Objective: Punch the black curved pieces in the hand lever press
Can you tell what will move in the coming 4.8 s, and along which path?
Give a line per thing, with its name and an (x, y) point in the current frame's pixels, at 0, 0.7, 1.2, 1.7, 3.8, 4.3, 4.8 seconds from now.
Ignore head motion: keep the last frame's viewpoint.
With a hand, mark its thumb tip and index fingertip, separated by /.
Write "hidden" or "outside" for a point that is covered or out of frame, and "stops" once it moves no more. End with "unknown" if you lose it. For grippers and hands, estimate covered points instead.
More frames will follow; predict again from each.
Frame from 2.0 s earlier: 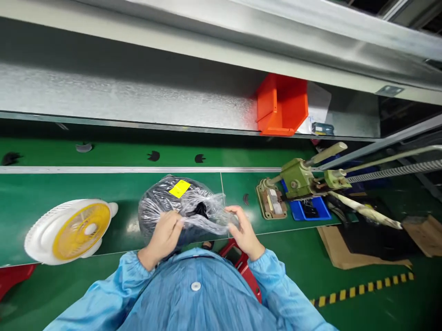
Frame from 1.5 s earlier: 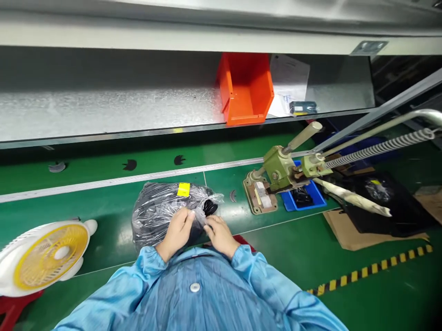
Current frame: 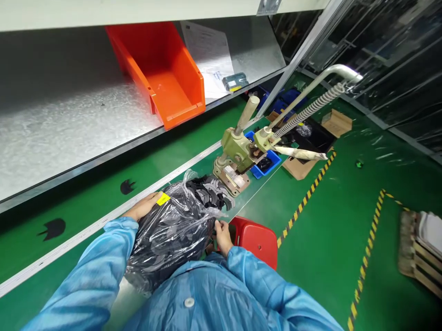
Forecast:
left hand: (162, 192)/(161, 194) (165, 190)/(162, 189) (203, 263)/(208, 263) (203, 274)/(200, 267) unknown

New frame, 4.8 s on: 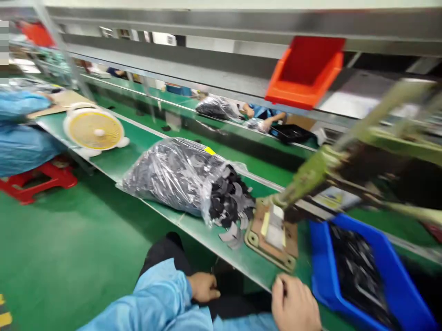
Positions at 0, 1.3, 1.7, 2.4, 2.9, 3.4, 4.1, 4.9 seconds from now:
cloth-wrapped press lever: (411, 213) (411, 213) (411, 213) (411, 213) (411, 213) outside (361, 269) (359, 267)
black curved piece: hidden (234, 238) (238, 242) (276, 279) (273, 283) (274, 225) (272, 225) hidden
small black strip: hidden hidden (360, 275) (286, 283) (279, 287) (278, 227) hidden hidden
left hand: (223, 300)/(219, 292) (234, 257)/(237, 247) (235, 259)/(240, 253) (278, 289)/(287, 283) (281, 292)/(271, 283) (270, 226)/(271, 227) (265, 223)/(272, 222) (229, 271)/(238, 273)
right hand: (275, 282)/(276, 283) (336, 292)/(344, 283) (359, 276)/(355, 274) (297, 285)/(285, 280) (285, 291)/(277, 283) unknown

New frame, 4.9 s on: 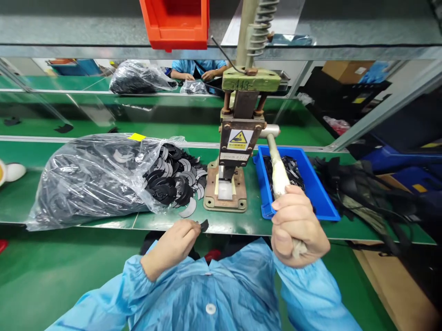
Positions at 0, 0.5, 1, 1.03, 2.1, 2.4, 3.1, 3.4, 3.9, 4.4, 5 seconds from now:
black curved piece: (202, 226) (216, 186) (221, 176) (221, 176) (224, 180) stops
black curved piece: hidden hidden hidden hidden (190, 208) (196, 207) (193, 208) (198, 204) (205, 196) (215, 180) (215, 173)
left hand: (195, 235)/(203, 233) (219, 179)/(209, 184) (228, 178)/(219, 177) (228, 178)/(219, 177) (191, 205)/(188, 203) (198, 226)/(196, 222) (189, 215)/(191, 209) (184, 207)/(192, 208) (207, 196)/(204, 200) (218, 185)/(213, 187) (219, 175)/(213, 179)

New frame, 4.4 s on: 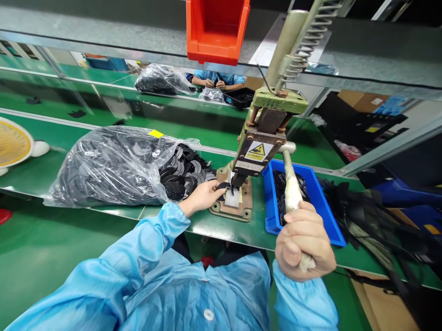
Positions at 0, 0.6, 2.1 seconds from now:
left hand: (226, 191)/(221, 193) (228, 182)/(222, 185) (232, 185)/(225, 187)

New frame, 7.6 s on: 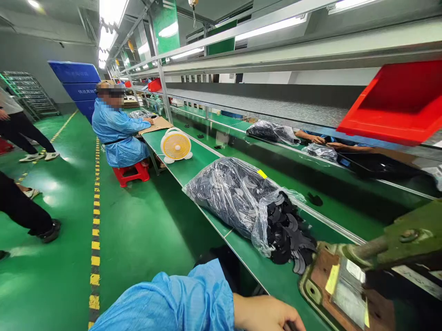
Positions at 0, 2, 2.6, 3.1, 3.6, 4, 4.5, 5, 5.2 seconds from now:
black curved piece: hidden outside outside outside (353, 291) (347, 293) hidden hidden hidden

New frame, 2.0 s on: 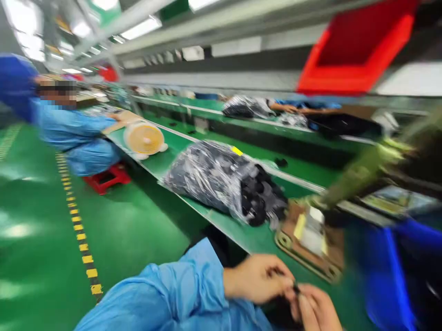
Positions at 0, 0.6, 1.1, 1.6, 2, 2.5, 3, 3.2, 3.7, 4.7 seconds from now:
black curved piece: (296, 289) (297, 282) (294, 284) (311, 222) (308, 225) hidden hidden hidden hidden hidden
left hand: (297, 283)/(290, 279) (291, 275)/(287, 273) (299, 287)/(287, 282) (307, 221)/(304, 219) (305, 224)/(307, 226) (261, 199)/(261, 196) (261, 220)/(257, 211) (260, 224)/(257, 211) (255, 232)/(250, 224) (273, 227)/(272, 224)
right hand: (295, 285)/(294, 281) (314, 294)/(309, 288) (301, 285)/(291, 277) outside outside outside outside outside outside outside

